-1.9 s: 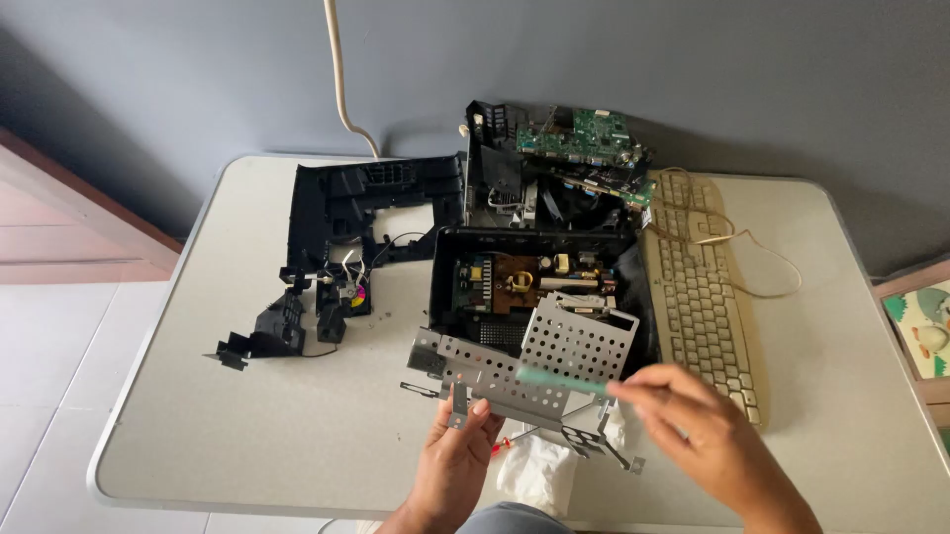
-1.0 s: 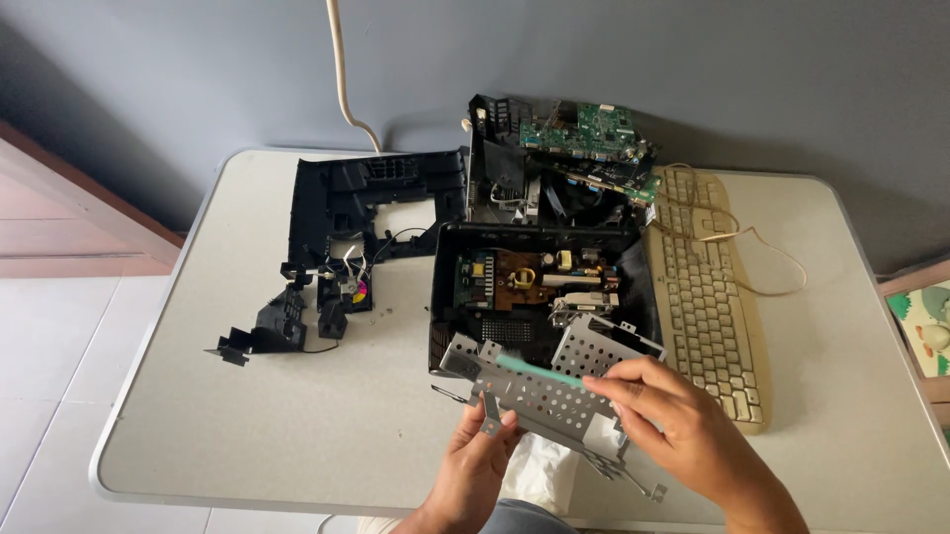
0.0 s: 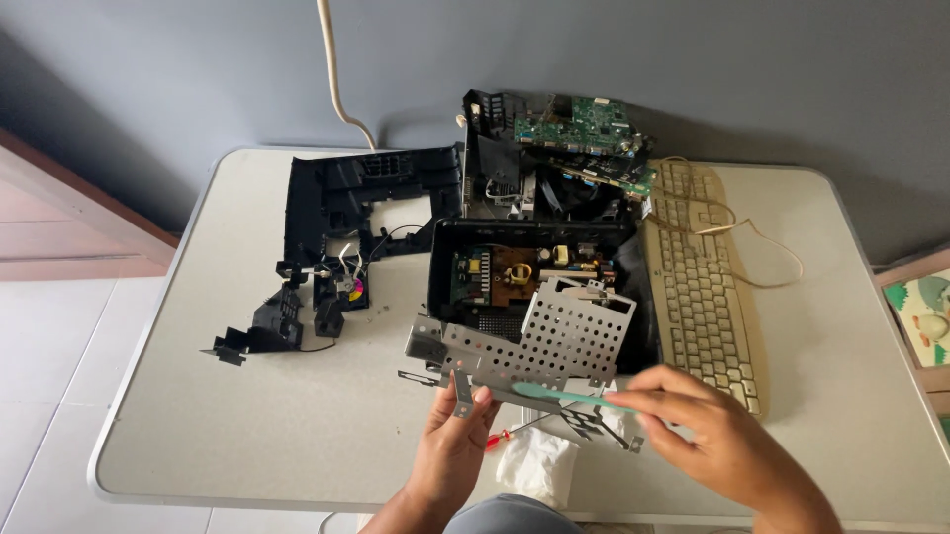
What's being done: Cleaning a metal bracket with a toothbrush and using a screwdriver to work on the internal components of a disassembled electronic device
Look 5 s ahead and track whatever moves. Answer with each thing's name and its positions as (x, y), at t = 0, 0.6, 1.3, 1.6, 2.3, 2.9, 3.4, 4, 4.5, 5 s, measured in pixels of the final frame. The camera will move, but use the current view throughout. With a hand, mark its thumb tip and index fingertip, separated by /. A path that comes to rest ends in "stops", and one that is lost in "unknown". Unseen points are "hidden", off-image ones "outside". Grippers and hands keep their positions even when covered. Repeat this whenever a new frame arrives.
perforated metal bracket: (531, 360) (527, 357) (530, 359) (540, 371) (542, 384) (548, 383) (549, 387) (548, 385) (552, 389) (528, 365)
mint green toothbrush: (582, 398) (583, 396) (586, 394) (616, 355) (573, 371) (560, 393) (574, 371) (586, 350) (560, 397) (593, 386)
left hand: (482, 396)/(478, 372) (477, 396)/(475, 380) (476, 393)/(477, 361) (487, 406)/(483, 376) (501, 407)/(503, 396) (502, 402)/(508, 379) (505, 405)/(508, 390) (502, 404)/(509, 377) (508, 407)/(514, 393) (476, 395)/(477, 367)
right hand: (641, 420)/(606, 397) (642, 420)/(609, 393) (642, 417)/(609, 393) (664, 397)/(645, 359) (625, 400)/(597, 370) (618, 419)/(583, 394) (634, 402)/(607, 373) (638, 388)/(615, 350) (616, 421)/(581, 397) (651, 420)/(621, 386)

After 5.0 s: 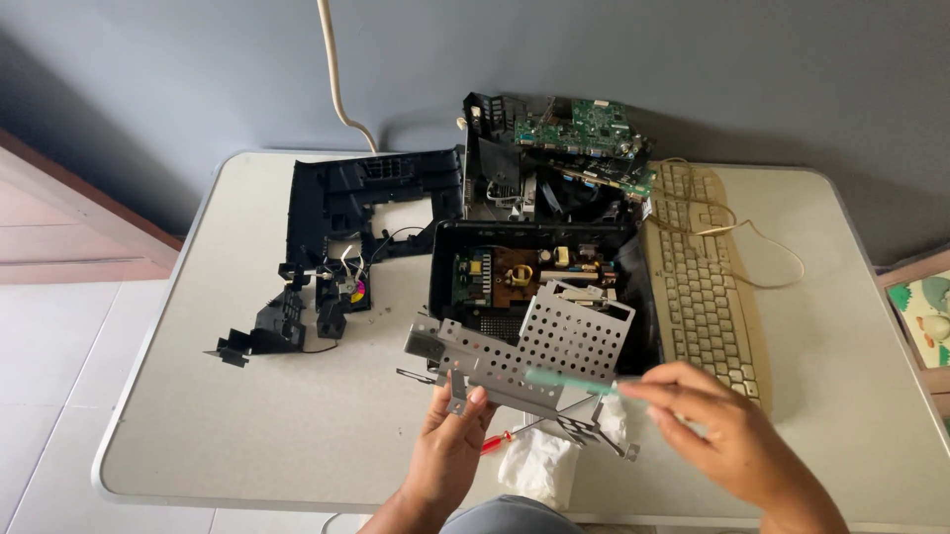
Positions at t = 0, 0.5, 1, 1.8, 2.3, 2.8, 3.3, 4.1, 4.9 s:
mint green toothbrush: (594, 386) (629, 364) (614, 368) (620, 361) (595, 405) (589, 401) (592, 380) (586, 395) (594, 401)
right hand: (651, 420)/(622, 386) (688, 399)/(660, 369) (666, 405)/(641, 368) (675, 399)/(651, 365) (653, 432)/(618, 400) (645, 423)/(614, 398) (654, 409)/(625, 381) (645, 415)/(612, 396) (652, 421)/(620, 400)

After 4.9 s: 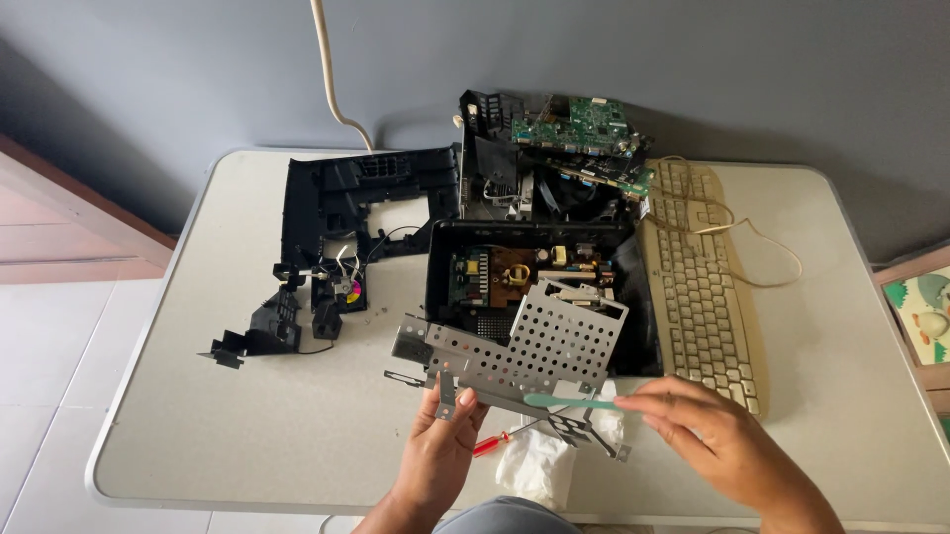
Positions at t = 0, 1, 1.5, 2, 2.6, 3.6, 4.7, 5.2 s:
mint green toothbrush: (592, 403) (596, 402) (585, 374) (580, 388) (616, 341) (580, 370) (604, 336) (598, 355)
right hand: (651, 423)/(618, 403) (660, 424)/(622, 405) (642, 408)/(614, 375) (635, 414)/(608, 389) (660, 375)/(638, 347) (637, 394)/(607, 369) (652, 370)/(630, 338) (644, 393)/(624, 358)

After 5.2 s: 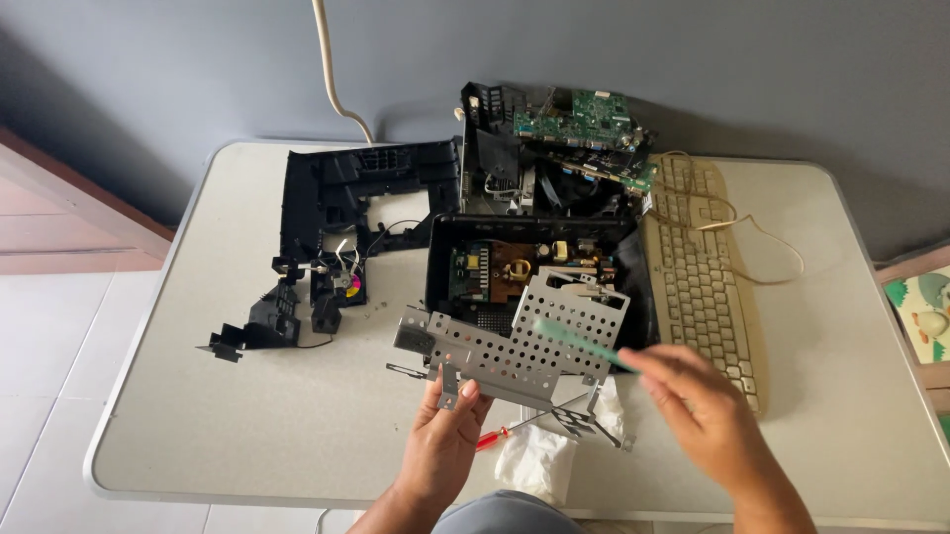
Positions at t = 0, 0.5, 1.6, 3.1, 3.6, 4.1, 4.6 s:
mint green toothbrush: (601, 352) (594, 372) (650, 337) (646, 331) (595, 334) (564, 364) (598, 393)
right hand: (646, 389)/(627, 354) (646, 398)/(619, 372) (695, 375)/(677, 342) (687, 369)/(673, 335) (644, 372)/(620, 336) (624, 395)/(589, 363) (660, 417)/(625, 393)

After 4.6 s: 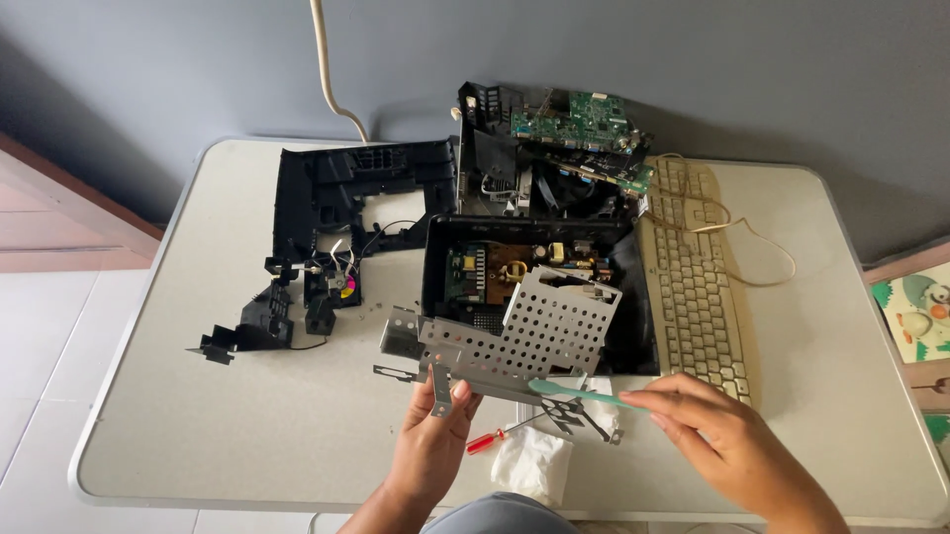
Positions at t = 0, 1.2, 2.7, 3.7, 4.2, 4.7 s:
perforated metal bracket: (509, 352) (497, 344) (467, 321) (300, 374) (278, 419) (285, 399)
mint green toothbrush: (597, 398) (631, 371) (609, 377) (665, 358) (682, 355) (704, 357)
left hand: (461, 390)/(460, 359) (444, 376)/(448, 337) (415, 354)/(429, 334) (275, 402)/(271, 406) (241, 437)/(239, 448) (258, 416)/(248, 420)
right hand: (659, 422)/(624, 398) (677, 407)/(657, 375) (635, 412)/(622, 383) (642, 395)/(623, 382) (656, 394)/(642, 377) (675, 393)/(661, 378)

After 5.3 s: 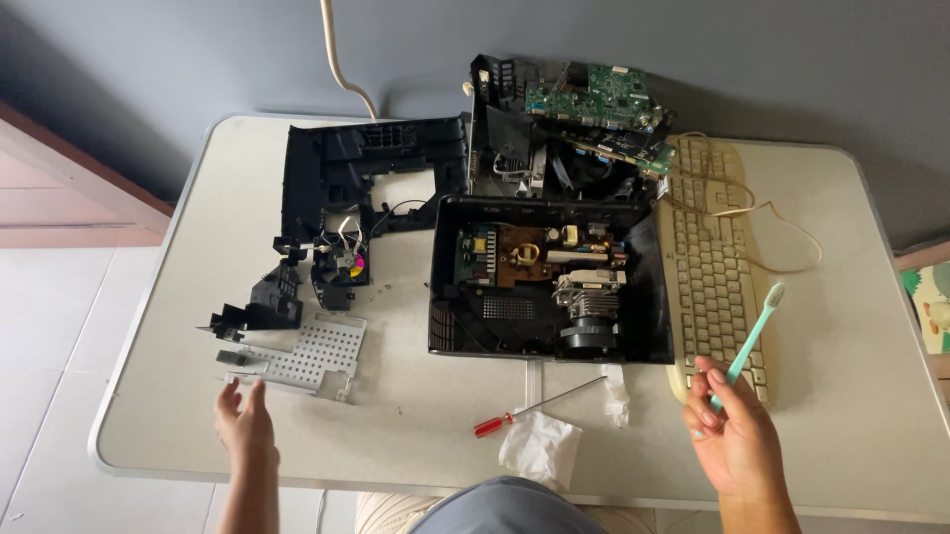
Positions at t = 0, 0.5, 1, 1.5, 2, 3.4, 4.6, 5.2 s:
mint green toothbrush: (747, 346) (707, 338) (663, 378) (584, 426) (598, 420) (598, 420) hidden hidden
red-handled screwdriver: (528, 409) (528, 409) (528, 409) (528, 409) (526, 399) (671, 379) (716, 411) (749, 328)
black projector casing with lens and power board: (549, 279) (549, 279) (549, 279) (549, 279) (549, 279) (552, 278) (545, 318) (544, 324)
left hand: (256, 382)/(237, 381) (653, 400)/(560, 427) (642, 435)/(639, 416) (499, 381)/(503, 372) (482, 418)/(483, 403) (495, 373)/(505, 342) (492, 382)/(497, 358) (497, 372)/(498, 352)
right hand: (712, 377)/(701, 362) (682, 374)/(671, 358) (654, 407)/(639, 398) (617, 444)/(602, 424) (616, 437)/(603, 420) (662, 379)/(655, 352) (695, 407)/(686, 391) (777, 325)/(793, 310)

